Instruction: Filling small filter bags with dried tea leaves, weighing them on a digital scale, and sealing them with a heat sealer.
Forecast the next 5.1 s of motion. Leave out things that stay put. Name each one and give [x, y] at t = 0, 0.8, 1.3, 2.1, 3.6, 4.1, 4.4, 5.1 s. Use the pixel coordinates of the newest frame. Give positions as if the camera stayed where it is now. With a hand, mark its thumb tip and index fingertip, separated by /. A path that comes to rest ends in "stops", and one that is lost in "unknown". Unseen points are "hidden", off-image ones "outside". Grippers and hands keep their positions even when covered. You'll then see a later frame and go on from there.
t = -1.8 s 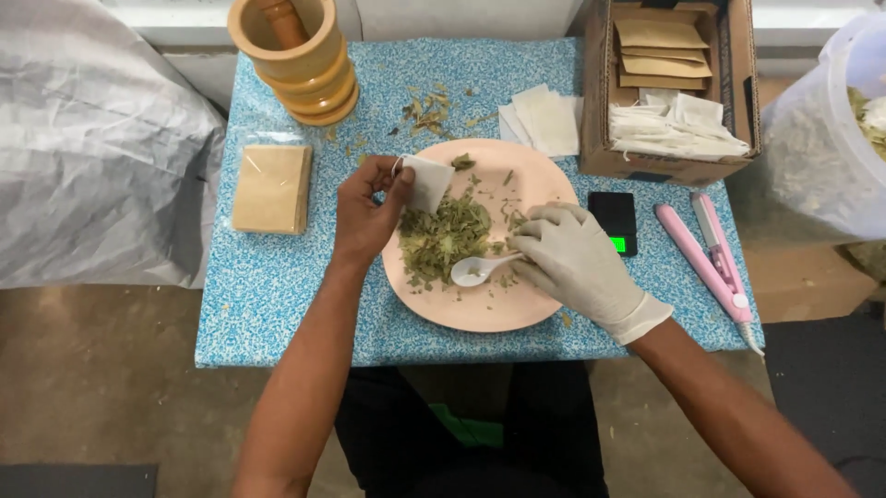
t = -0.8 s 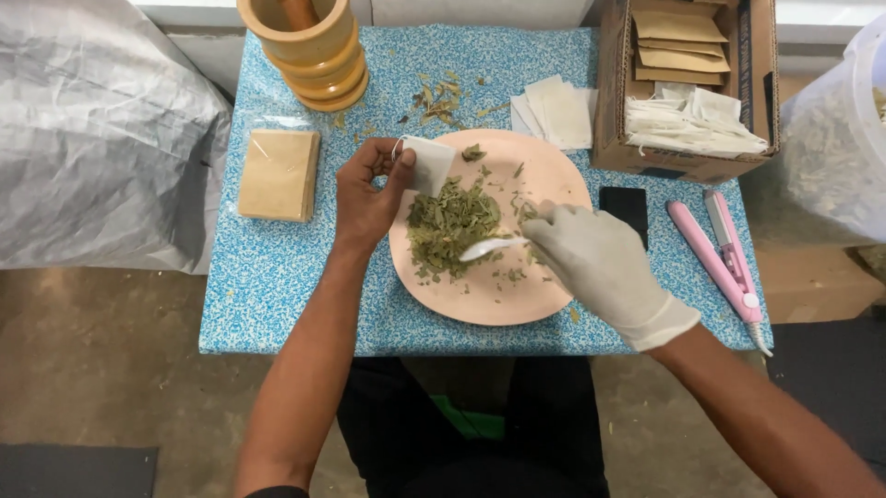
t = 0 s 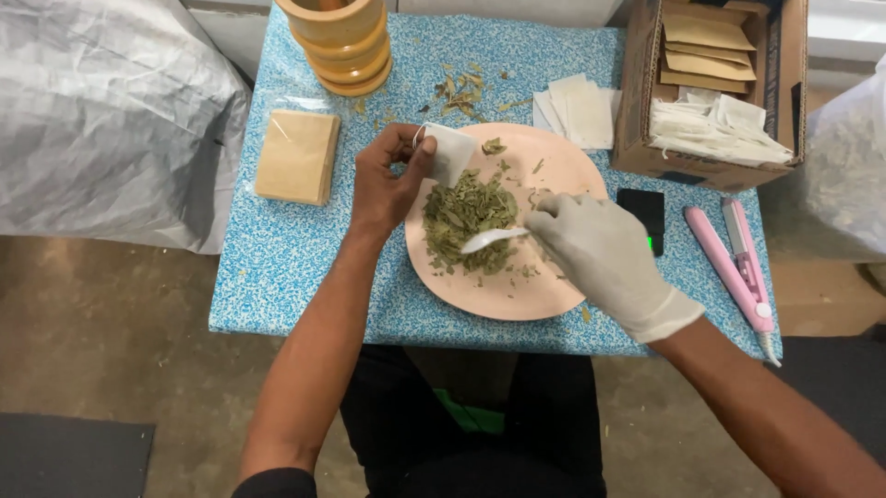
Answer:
white plastic spoon: [503, 234] [551, 254] [515, 255] stops
white drawstring filter bag: [447, 154] [455, 156] [453, 162] [616, 200] [662, 193] [663, 219] [663, 228] [663, 228]
left hand: [435, 139]/[435, 138] [440, 141]/[441, 140] [439, 146]/[436, 142] [596, 192]/[609, 169] [460, 129]/[468, 129] stops
right hand: [529, 227]/[539, 231] [583, 259]/[587, 250] [537, 263]/[540, 250] [635, 205]/[630, 188] [670, 200]/[679, 178] [665, 239]/[657, 212] [699, 259]/[692, 195] [673, 266]/[673, 244]

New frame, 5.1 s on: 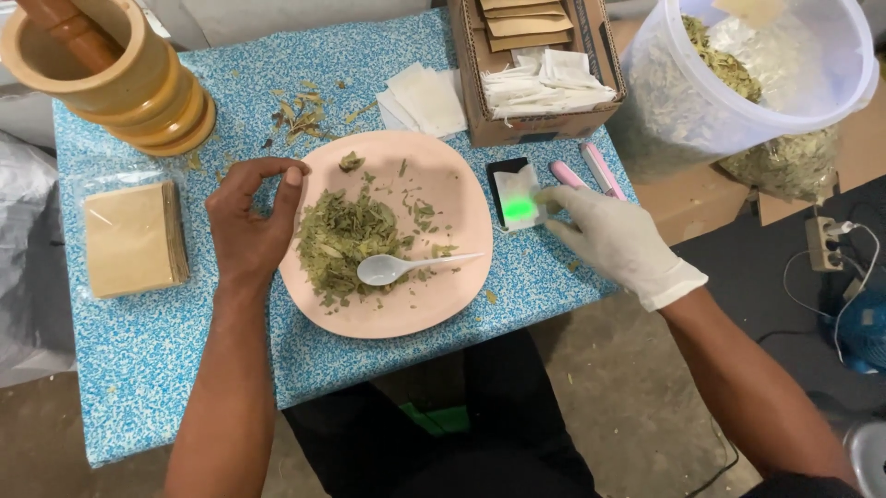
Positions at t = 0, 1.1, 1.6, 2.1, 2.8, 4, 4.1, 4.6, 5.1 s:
white drawstring filter bag: [518, 195] [514, 180] [511, 169] [522, 174] [522, 174] [527, 162] [526, 165] [534, 143] [518, 167]
right hand: [546, 227]/[542, 205] [542, 195]/[542, 168] [551, 166]/[549, 167] [599, 196]/[616, 148] [587, 190]/[581, 179] [564, 179]/[554, 173] [565, 189]/[548, 185] [561, 166]/[554, 158] [542, 174]/[536, 172]

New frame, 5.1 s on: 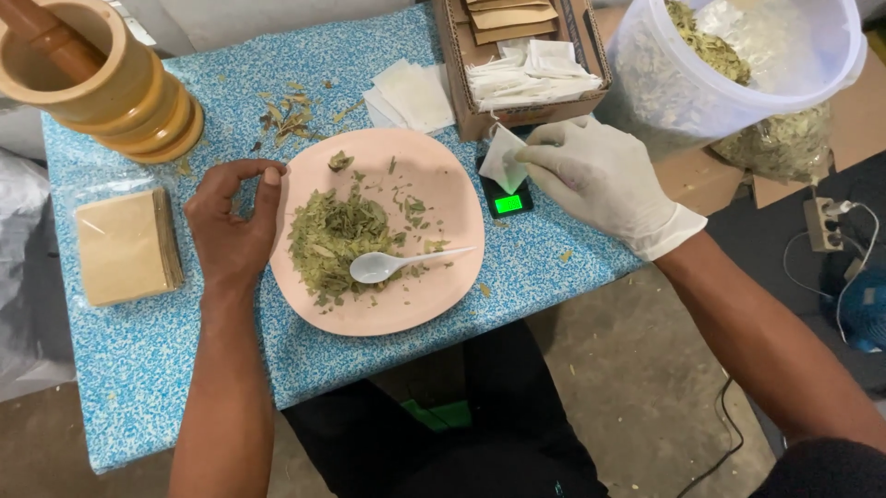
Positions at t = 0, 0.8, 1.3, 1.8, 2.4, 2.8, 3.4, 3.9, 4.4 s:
white drawstring filter bag: [505, 159] [507, 168] [510, 166] [510, 166] [508, 166] [486, 146] [424, 195] [384, 204] [425, 231]
left hand: [265, 166]/[276, 163] [268, 167]/[278, 163] [266, 165]/[276, 161] [256, 164]/[268, 159] [256, 163]/[266, 159] [368, 191]/[363, 164] [405, 196]/[408, 184] [371, 204]/[316, 141] [420, 230]/[353, 169]
right hand: [528, 165]/[523, 164] [532, 164]/[523, 157] [587, 154]/[582, 141] [547, 144]/[546, 144] [527, 159]/[533, 152] [507, 146]/[504, 135] [533, 146]/[530, 121] [571, 219]/[610, 182] [446, 240]/[445, 205]

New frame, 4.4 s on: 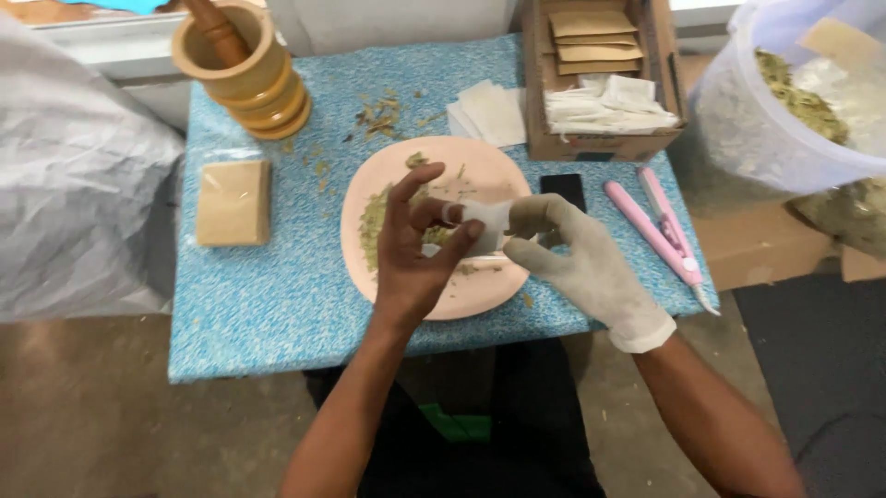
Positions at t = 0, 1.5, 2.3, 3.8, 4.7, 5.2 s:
white plastic spoon: [464, 259] [464, 259] [495, 254] [422, 186] [472, 226] [474, 202]
white drawstring filter bag: [483, 227] [417, 239] [371, 198] [381, 223] [371, 215] [372, 217]
left hand: [478, 227]/[431, 163] [414, 257]/[426, 217] [370, 219]/[372, 179] [404, 251]/[394, 196] [382, 234]/[372, 187] [393, 238]/[378, 186]
right hand: [500, 239]/[505, 211] [451, 242]/[433, 210] [525, 244]/[518, 244] [496, 170]/[478, 181] [491, 213]/[493, 215] [507, 191]/[498, 188]

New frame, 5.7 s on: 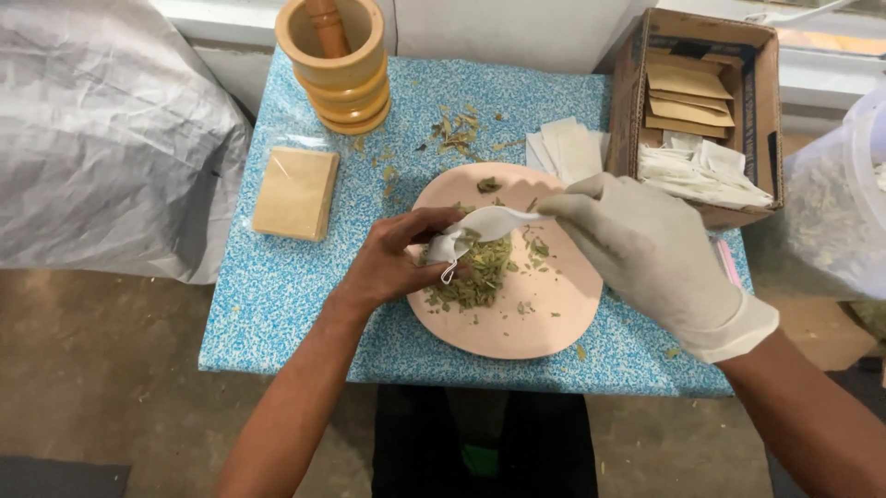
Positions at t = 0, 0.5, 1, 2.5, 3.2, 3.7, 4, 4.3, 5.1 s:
white plastic spoon: [518, 217] [522, 220] [534, 225] [511, 222] [522, 289] [528, 290] stops
white drawstring filter bag: [446, 246] [447, 243] [449, 244] [452, 243] [452, 240] [502, 267] [644, 246] [660, 246] [647, 257]
left hand: [467, 275]/[462, 217] [464, 275]/[460, 217] [467, 276]/[462, 216] [471, 275]/[468, 214] [468, 260]/[468, 203] [491, 298]/[501, 231] [481, 269]/[478, 210] [463, 248]/[467, 207] [457, 237]/[466, 212]
right hand: [564, 215]/[545, 197] [580, 211]/[550, 211] [559, 220]/[554, 224] [574, 230]/[533, 211] [536, 287]/[534, 257] [552, 260]/[539, 238] [679, 252]/[671, 231] [698, 258]/[690, 238] [695, 286]/[678, 269]

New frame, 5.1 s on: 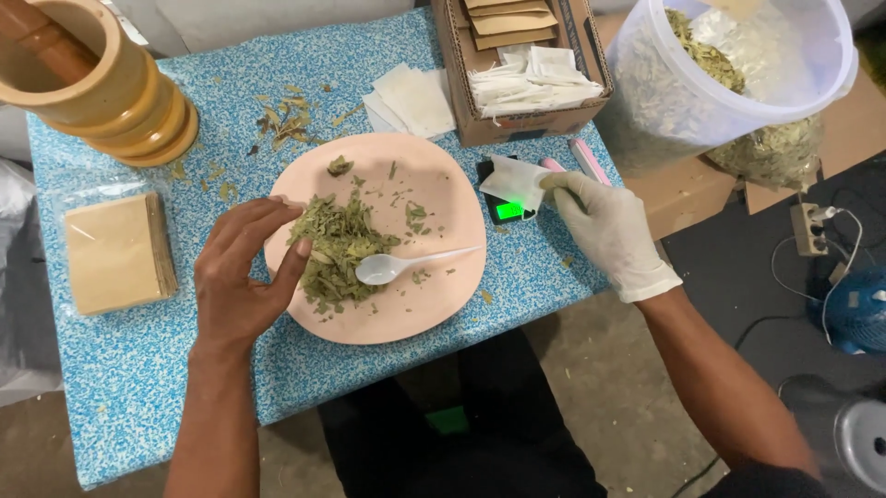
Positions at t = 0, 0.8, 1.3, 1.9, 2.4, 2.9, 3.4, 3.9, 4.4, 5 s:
white drawstring filter bag: [515, 181] [516, 182] [516, 182] [516, 182] [518, 180] [512, 178] [512, 178] [513, 177] [434, 200] [354, 226]
left hand: [305, 237]/[300, 208] [277, 229]/[268, 202] [276, 226]/[271, 203] [280, 226]/[277, 206] [281, 226]/[279, 207] [284, 228]/[281, 208] [283, 226]/[281, 207] [286, 228]/[288, 209] [398, 285]/[359, 182] [369, 237]/[350, 189]
right hand: [560, 194]/[542, 184] [593, 198]/[588, 202] [566, 199]/[559, 209] [558, 198]/[552, 206] [543, 195]/[545, 199] [555, 180]/[558, 202] [540, 186]/[540, 201] [531, 182]/[535, 200] [456, 200]/[464, 201] [348, 228]/[360, 238]

